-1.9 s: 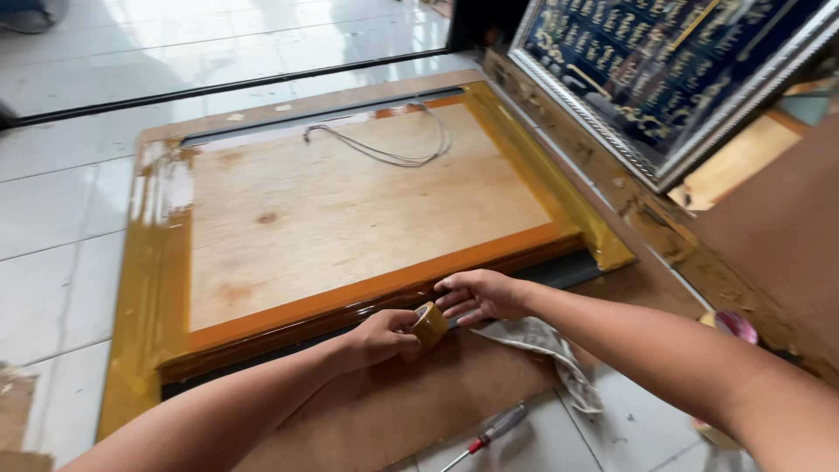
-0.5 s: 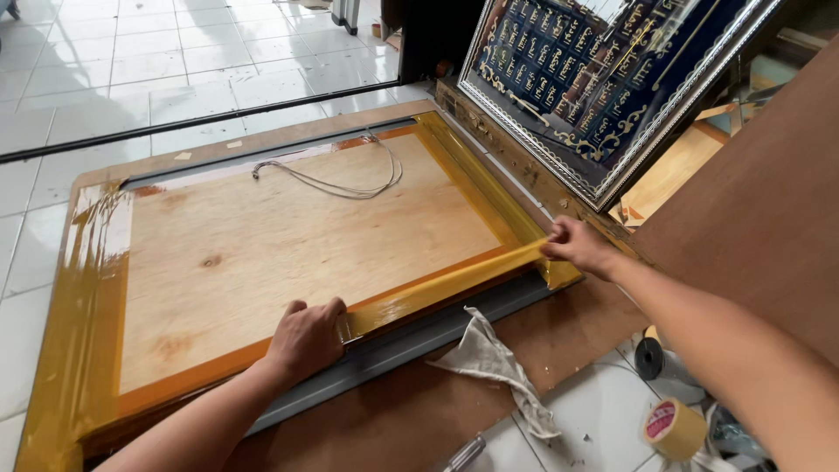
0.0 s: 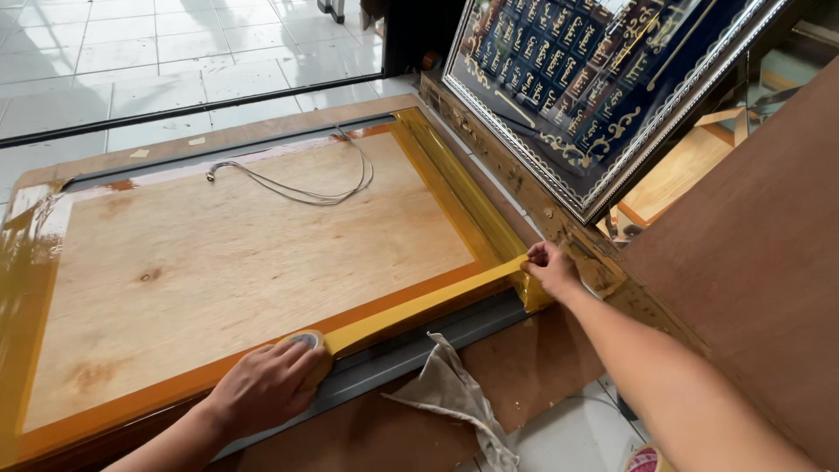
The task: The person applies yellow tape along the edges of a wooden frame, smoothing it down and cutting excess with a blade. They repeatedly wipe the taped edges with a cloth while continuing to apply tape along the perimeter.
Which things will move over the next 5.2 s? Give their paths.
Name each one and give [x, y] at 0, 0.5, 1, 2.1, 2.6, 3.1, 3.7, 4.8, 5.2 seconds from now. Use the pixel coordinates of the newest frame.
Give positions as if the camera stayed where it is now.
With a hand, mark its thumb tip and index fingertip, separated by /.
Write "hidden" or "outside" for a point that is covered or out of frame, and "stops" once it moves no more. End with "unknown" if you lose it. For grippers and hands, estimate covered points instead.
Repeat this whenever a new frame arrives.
yellow packing tape roll: [305, 358] [316, 366] [314, 366] [197, 411] outside outside outside outside outside
left hand: [310, 385]/[324, 358] [335, 403]/[337, 368] [333, 401]/[334, 367] [183, 450]/[224, 392] outside outside outside outside outside
right hand: [520, 265]/[528, 257] [519, 270]/[524, 261] [514, 265]/[516, 257] [451, 249]/[432, 237] [119, 382]/[93, 386] outside/[3, 447] outside outside/[15, 439] outside/[4, 445]

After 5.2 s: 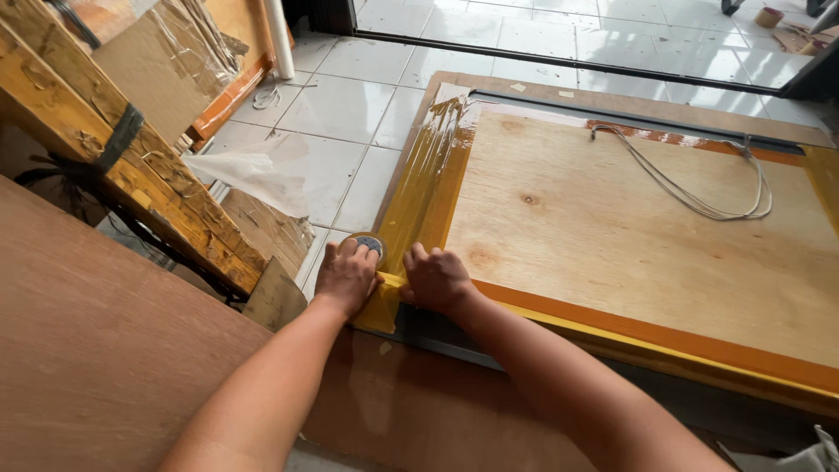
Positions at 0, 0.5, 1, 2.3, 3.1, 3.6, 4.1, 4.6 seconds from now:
yellow packing tape roll: [363, 253] [362, 262] [362, 262] [362, 262] [361, 266] [364, 264] [364, 269] [367, 274]
metal cutter blade: hidden hidden outside outside [409, 315] [388, 318] [386, 304] [385, 299]
white cloth rag: [805, 458] outside outside outside hidden hidden hidden hidden
left hand: [378, 280]/[371, 265] [426, 297]/[434, 258] [642, 439]/[666, 423] outside/[728, 447] [367, 323]/[368, 251] [368, 290]/[379, 257] [368, 294]/[378, 256] [360, 295]/[379, 266]
right hand: [404, 291]/[416, 266] [508, 320]/[510, 279] outside outside [408, 315]/[408, 313] [389, 311]/[386, 310] [388, 299]/[385, 298] [382, 289]/[384, 289]

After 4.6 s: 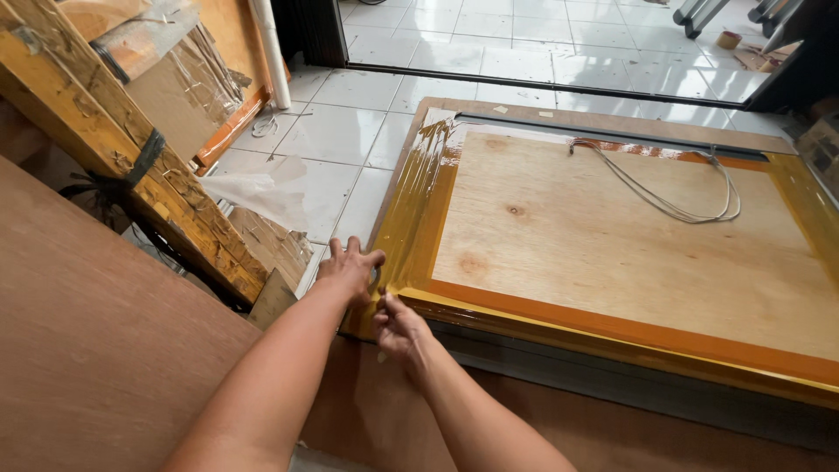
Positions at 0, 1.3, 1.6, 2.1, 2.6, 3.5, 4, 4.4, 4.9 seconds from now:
yellow packing tape roll: [367, 274] [375, 376] stops
metal cutter blade: [384, 300] [425, 337] [425, 335] [428, 324] [431, 325] [445, 322] [674, 304] [796, 331] outside
left hand: [361, 293]/[378, 267] [377, 298]/[379, 291] [381, 290]/[382, 290] [388, 283]/[377, 270] [396, 299]/[401, 283] [413, 278]/[412, 259] [694, 308]/[674, 327] [809, 356]/[787, 356] outside/[838, 412]
right hand: [382, 290]/[383, 291] [437, 338]/[431, 341] [436, 336]/[430, 338] [433, 323]/[430, 317] [433, 324]/[430, 318] [447, 329]/[446, 318] [671, 315]/[666, 302] outside outside

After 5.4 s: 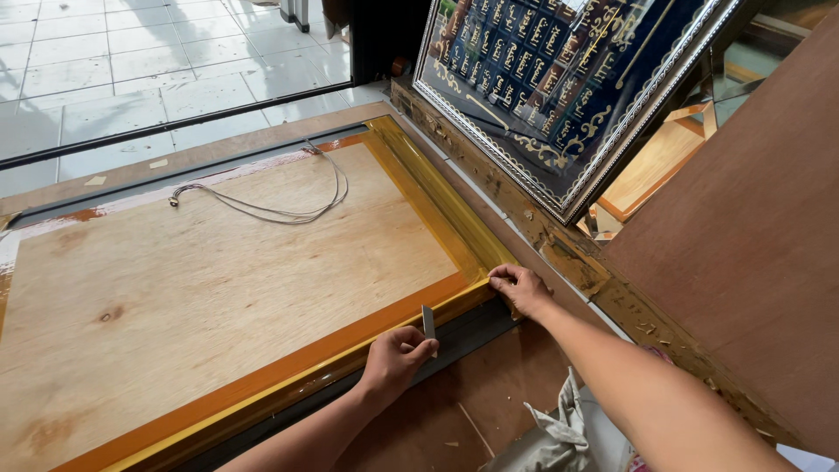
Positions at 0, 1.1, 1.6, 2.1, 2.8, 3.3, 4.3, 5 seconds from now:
metal cutter blade: [429, 328] [447, 326] [405, 312] [357, 313] [301, 314] [76, 416] outside outside
white cloth rag: [561, 425] [557, 445] [504, 322] [388, 347] [456, 330] [226, 464] outside outside
left hand: [436, 343]/[432, 356] [450, 342]/[443, 352] [413, 326]/[409, 335] [369, 324]/[367, 332] [309, 330]/[307, 343] [86, 437]/[69, 452] outside outside
right hand: [488, 279]/[490, 279] outside [492, 286]/[507, 288] [382, 345]/[380, 328] [427, 315]/[418, 312] [150, 459]/[143, 454] outside outside

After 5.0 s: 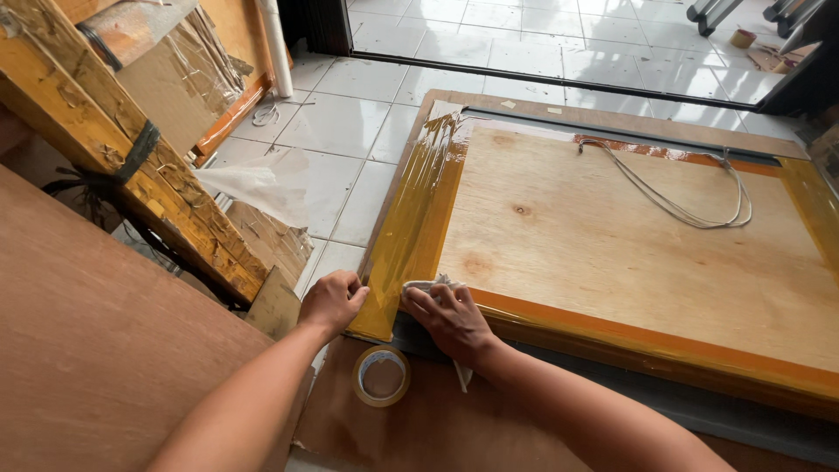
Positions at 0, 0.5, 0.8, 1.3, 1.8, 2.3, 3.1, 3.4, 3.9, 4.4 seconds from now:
yellow packing tape roll: [381, 376] [381, 376] [381, 376] [381, 376] [381, 376] [381, 376] [381, 376] [381, 376] [398, 416] [538, 334]
metal cutter blade: [364, 281] [399, 271] [400, 276] [369, 294] [401, 279] [418, 291] [448, 315] [451, 357] [457, 436] [457, 436]
white cloth rag: [443, 328] [529, 348] [562, 356] [563, 375] [558, 391] [473, 383] [545, 400] [503, 465] [516, 462] [516, 462]
plywood-backed picture frame: [623, 244] [623, 244] [627, 242] [641, 248] stops
left hand: [363, 291]/[355, 299] [402, 287]/[390, 295] [404, 291]/[397, 298] [377, 311]/[372, 317] [403, 296]/[394, 305] [430, 302]/[418, 308] [443, 329]/[431, 334] [452, 419]/[439, 420] [399, 444]/[386, 437] [533, 364]/[526, 344]
right hand: [428, 313]/[406, 300] [504, 326]/[485, 309] [539, 332]/[516, 315] [536, 343]/[513, 332] [528, 354]/[509, 338] [453, 336]/[431, 325] [520, 357]/[495, 343] [481, 427]/[482, 416] [452, 398]/[442, 397] [535, 348]/[531, 290]

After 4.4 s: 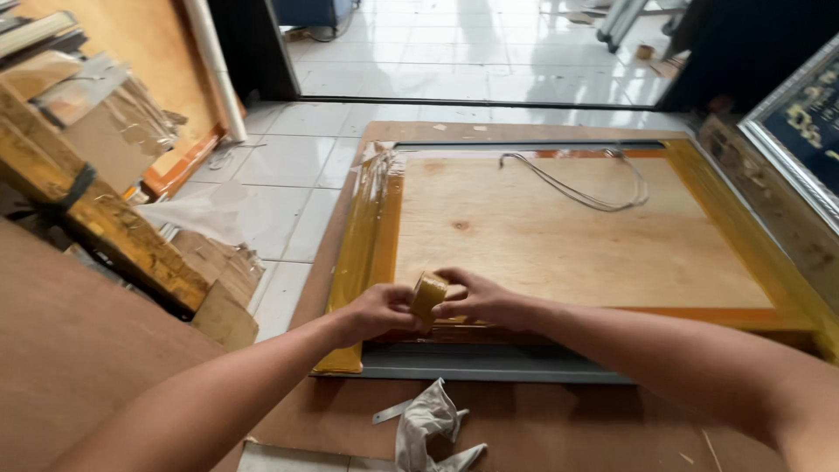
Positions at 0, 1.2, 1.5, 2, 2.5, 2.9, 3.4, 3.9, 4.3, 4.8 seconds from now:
yellow packing tape roll: [429, 302] [527, 293] [505, 282] [497, 272] [498, 276] [495, 277] [499, 277] [498, 268] [497, 271] [498, 264]
left hand: [433, 330]/[430, 316] [527, 313]/[529, 293] [517, 303]/[513, 288] [513, 295]/[506, 283] [513, 298]/[505, 286] [515, 294]/[502, 286] [515, 294]/[504, 283] [515, 290]/[500, 280] [516, 297]/[500, 286] [517, 287]/[506, 276]
right hand: [429, 313]/[436, 272] [541, 263]/[533, 266] [519, 304]/[522, 282] [513, 297]/[522, 269] [512, 298]/[515, 269] [512, 296]/[518, 282] [511, 309]/[529, 280] [509, 291]/[522, 265] [509, 295]/[528, 264] [512, 291]/[534, 272]

